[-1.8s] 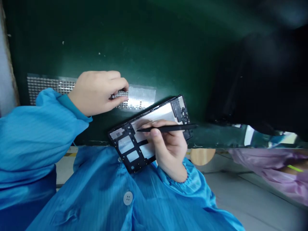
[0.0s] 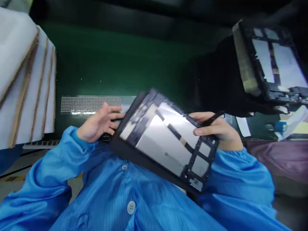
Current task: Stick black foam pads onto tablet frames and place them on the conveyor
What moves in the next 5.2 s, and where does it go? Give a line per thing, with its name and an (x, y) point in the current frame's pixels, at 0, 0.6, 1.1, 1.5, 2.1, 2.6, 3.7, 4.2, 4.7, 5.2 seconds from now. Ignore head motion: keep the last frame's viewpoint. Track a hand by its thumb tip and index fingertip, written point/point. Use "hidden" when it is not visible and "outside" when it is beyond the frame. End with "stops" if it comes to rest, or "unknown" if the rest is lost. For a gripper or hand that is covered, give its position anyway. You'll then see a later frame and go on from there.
black tweezers: hidden (168, 86) (130, 85) (130, 83) (138, 118) (131, 87) (143, 111) (130, 88) (163, 104) (159, 94)
left hand: (116, 110)/(127, 118) (114, 131)/(107, 143) (115, 102)/(116, 104) (115, 102)/(115, 104) (116, 101)/(117, 104) (117, 101)/(118, 104) (116, 101)/(118, 102) stops

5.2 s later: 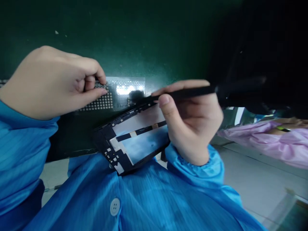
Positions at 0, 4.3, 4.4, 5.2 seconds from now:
black tweezers: (205, 90) hidden hidden (137, 67)
black tablet frame with silver plate: hidden (154, 140) (147, 137) (137, 130)
left hand: (101, 85)/(98, 83) (149, 157)/(142, 126) (127, 130)/(125, 102) (97, 88)/(102, 87)

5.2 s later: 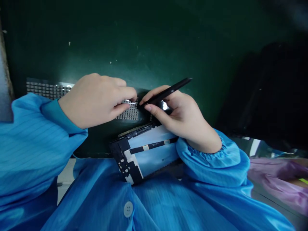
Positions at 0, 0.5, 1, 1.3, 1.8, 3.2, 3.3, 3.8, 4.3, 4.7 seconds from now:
black tweezers: (166, 93) (168, 148) (179, 104) (171, 101) (180, 140) (223, 126) (216, 127) (222, 110) (169, 106) (221, 125)
left hand: (123, 102)/(126, 100) (126, 99)/(129, 97) (127, 100)/(129, 101) (129, 101)/(129, 101) (128, 99)/(128, 99) (134, 100)/(129, 98) (132, 100)/(128, 98) (136, 103)/(131, 99) stops
right hand: (144, 105)/(141, 102) (142, 145)/(146, 140) (148, 117)/(149, 110) (144, 111)/(144, 107) (157, 136)/(160, 132) (191, 119)/(194, 118) (187, 121)/(190, 120) (169, 117)/(171, 112) (146, 115)/(143, 114) (193, 121)/(195, 118)

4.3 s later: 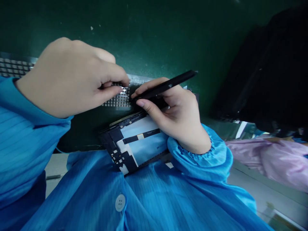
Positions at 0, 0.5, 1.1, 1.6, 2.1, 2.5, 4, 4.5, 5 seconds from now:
black tweezers: (165, 86) (222, 106) (191, 92) (164, 93) (218, 159) (214, 154) hidden hidden hidden
black tablet frame with silver plate: (144, 138) (144, 138) (144, 138) (144, 138) (158, 140) (154, 135) hidden hidden hidden
black tablet frame with silver plate: hidden hidden hidden hidden hidden hidden hidden outside (207, 196)
left hand: (125, 81)/(121, 79) (124, 82)/(120, 81) (123, 82)/(121, 82) (120, 77)/(118, 76) (139, 155)/(128, 118) (138, 151)/(134, 110) outside/(289, 62) outside (194, 185)/(211, 144)
right hand: (138, 100)/(134, 98) (191, 104)/(194, 100) (151, 105)/(150, 100) (135, 103)/(133, 103) (196, 152)/(199, 151) (189, 147)/(194, 145) unknown

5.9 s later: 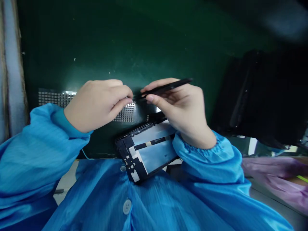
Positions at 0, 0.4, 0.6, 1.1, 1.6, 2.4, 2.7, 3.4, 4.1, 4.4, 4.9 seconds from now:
black tweezers: (166, 88) (164, 85) (166, 84) (161, 86) (166, 141) (164, 92) (163, 92) (174, 142) (161, 91) (218, 113) (207, 122)
left hand: (132, 99)/(132, 101) (129, 105)/(128, 107) (130, 104)/(128, 107) (129, 104)/(128, 102) (129, 103)/(126, 104) (128, 104)/(126, 105) (128, 103)/(126, 104) (130, 102)/(128, 103) (129, 103)/(128, 104) (131, 103)/(128, 104) (133, 103)/(128, 102)
right hand: (143, 98)/(146, 91) (143, 95)/(146, 91) (144, 93)/(147, 90) (143, 95)/(145, 94) (144, 140)/(147, 135) (143, 102)/(145, 97) (140, 99)/(143, 96) (150, 138)/(155, 132) (140, 103)/(143, 98) (186, 109)/(188, 108) (179, 119)/(181, 115)

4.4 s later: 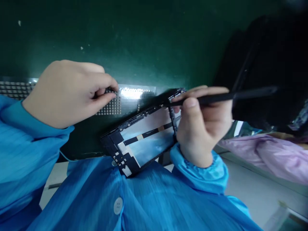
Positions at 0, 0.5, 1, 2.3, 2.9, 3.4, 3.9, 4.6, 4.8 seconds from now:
black tweezers: (221, 97) (205, 109) (150, 73) (146, 78) (225, 95) (219, 146) (194, 156) hidden hidden
black tablet frame with silver plate: (145, 133) (145, 133) (145, 133) (145, 133) (145, 133) (160, 132) (158, 133) hidden hidden
left hand: (113, 91)/(111, 92) (115, 91)/(111, 91) (114, 94)/(114, 92) (115, 92)/(113, 92) (132, 107)/(111, 96) (134, 149)/(126, 110) (143, 152)/(136, 112) unknown
right hand: (181, 95)/(183, 93) (172, 108)/(174, 102) (125, 92)/(126, 86) (124, 95)/(124, 90) (195, 100)/(195, 99) (196, 142)/(200, 141) (184, 154)/(181, 155) unknown

